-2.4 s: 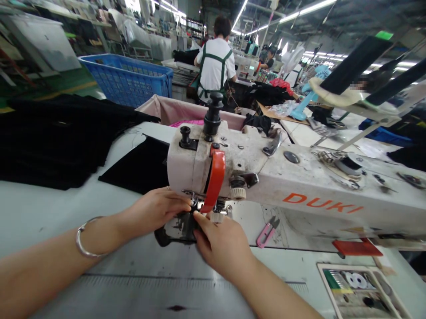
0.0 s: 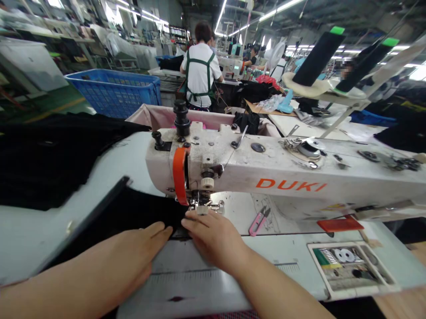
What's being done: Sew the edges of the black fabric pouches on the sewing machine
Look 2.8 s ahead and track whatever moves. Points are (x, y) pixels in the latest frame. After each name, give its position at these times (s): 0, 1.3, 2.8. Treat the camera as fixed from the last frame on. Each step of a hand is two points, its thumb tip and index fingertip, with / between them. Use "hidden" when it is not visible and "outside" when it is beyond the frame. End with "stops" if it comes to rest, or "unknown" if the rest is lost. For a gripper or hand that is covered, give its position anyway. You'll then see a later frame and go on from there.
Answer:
black fabric zipper pouch: (116, 226) (138, 260) (128, 269)
left hand: (158, 257)/(175, 248) (159, 224)/(183, 223) outside
right hand: (191, 230)/(182, 226) (192, 249)/(182, 246) outside

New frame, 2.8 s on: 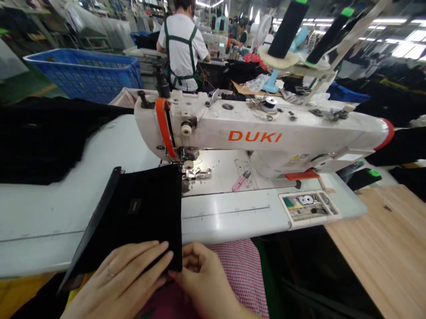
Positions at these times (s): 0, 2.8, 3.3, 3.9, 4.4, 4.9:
black fabric zipper pouch: (133, 220) (143, 158) (140, 152) (107, 183) (119, 209) (124, 207)
right hand: (157, 275)/(175, 262) (190, 188)/(180, 182) (190, 186)/(182, 185) (197, 185)/(192, 179) (199, 178)/(194, 179) (188, 194)/(181, 193)

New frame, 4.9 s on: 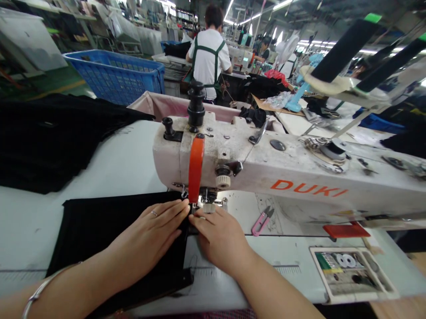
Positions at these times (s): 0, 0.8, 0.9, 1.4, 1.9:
black fabric zipper pouch: (120, 241) (127, 229) (130, 222) (141, 190) (139, 180)
left hand: (177, 229)/(190, 212) (174, 262)/(188, 242) (174, 250)/(190, 233) (181, 216)/(194, 206) (179, 211)/(186, 211)
right hand: (199, 227)/(190, 226) (195, 243)/(185, 236) (197, 236)/(188, 231) (205, 224)/(192, 216) (202, 213)/(206, 222)

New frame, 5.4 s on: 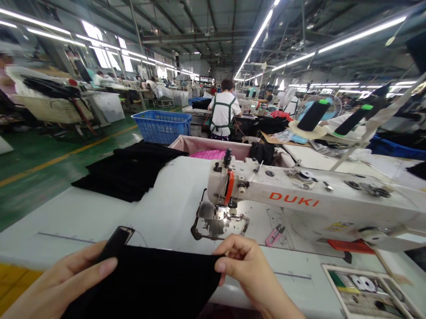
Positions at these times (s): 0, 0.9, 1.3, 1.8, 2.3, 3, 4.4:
black fabric zipper pouch: (150, 284) (79, 311) outside hidden hidden hidden hidden
black fabric zipper pouch: (130, 168) (130, 168) (130, 168) (130, 169) (156, 219) (166, 240) (174, 266)
right hand: (212, 268)/(214, 260) (216, 244)/(217, 243) (213, 250)/(215, 252) (214, 252)/(213, 253) (215, 249)/(208, 245) (201, 257)/(203, 242) (194, 268)/(203, 269)

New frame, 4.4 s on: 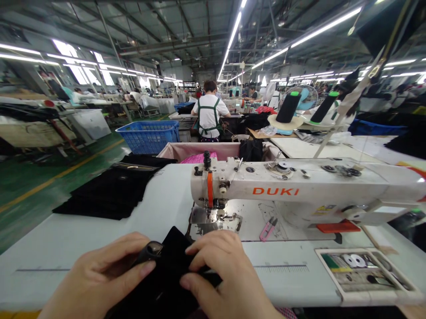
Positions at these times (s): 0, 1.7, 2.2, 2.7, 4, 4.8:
black fabric zipper pouch: (163, 279) (173, 230) (174, 222) (173, 222) (184, 222) (183, 219)
left hand: (158, 258)/(153, 253) (206, 217)/(208, 216) (200, 227)/(208, 223) (201, 227)/(209, 221) (187, 247)/(194, 235) (188, 263)/(209, 248)
right hand: (183, 278)/(191, 278) (210, 240)/(208, 241) (208, 244)/(205, 245) (208, 244)/(205, 245) (209, 279)/(210, 280) (209, 278)/(204, 280)

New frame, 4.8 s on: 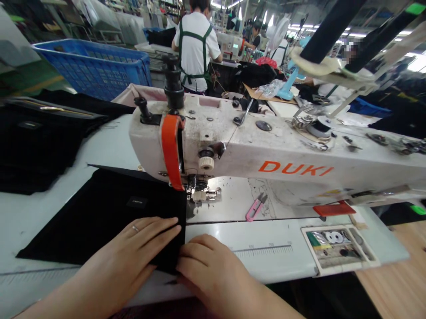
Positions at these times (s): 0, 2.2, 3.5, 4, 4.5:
black fabric zipper pouch: (113, 217) (123, 189) (122, 157) (94, 183) (97, 261)
left hand: (150, 250)/(180, 231) (166, 228)/(183, 233) unknown
right hand: (176, 272)/(170, 274) (187, 242)/(178, 238) (196, 208)/(189, 205) (198, 205)/(192, 206) (203, 197)/(198, 199)

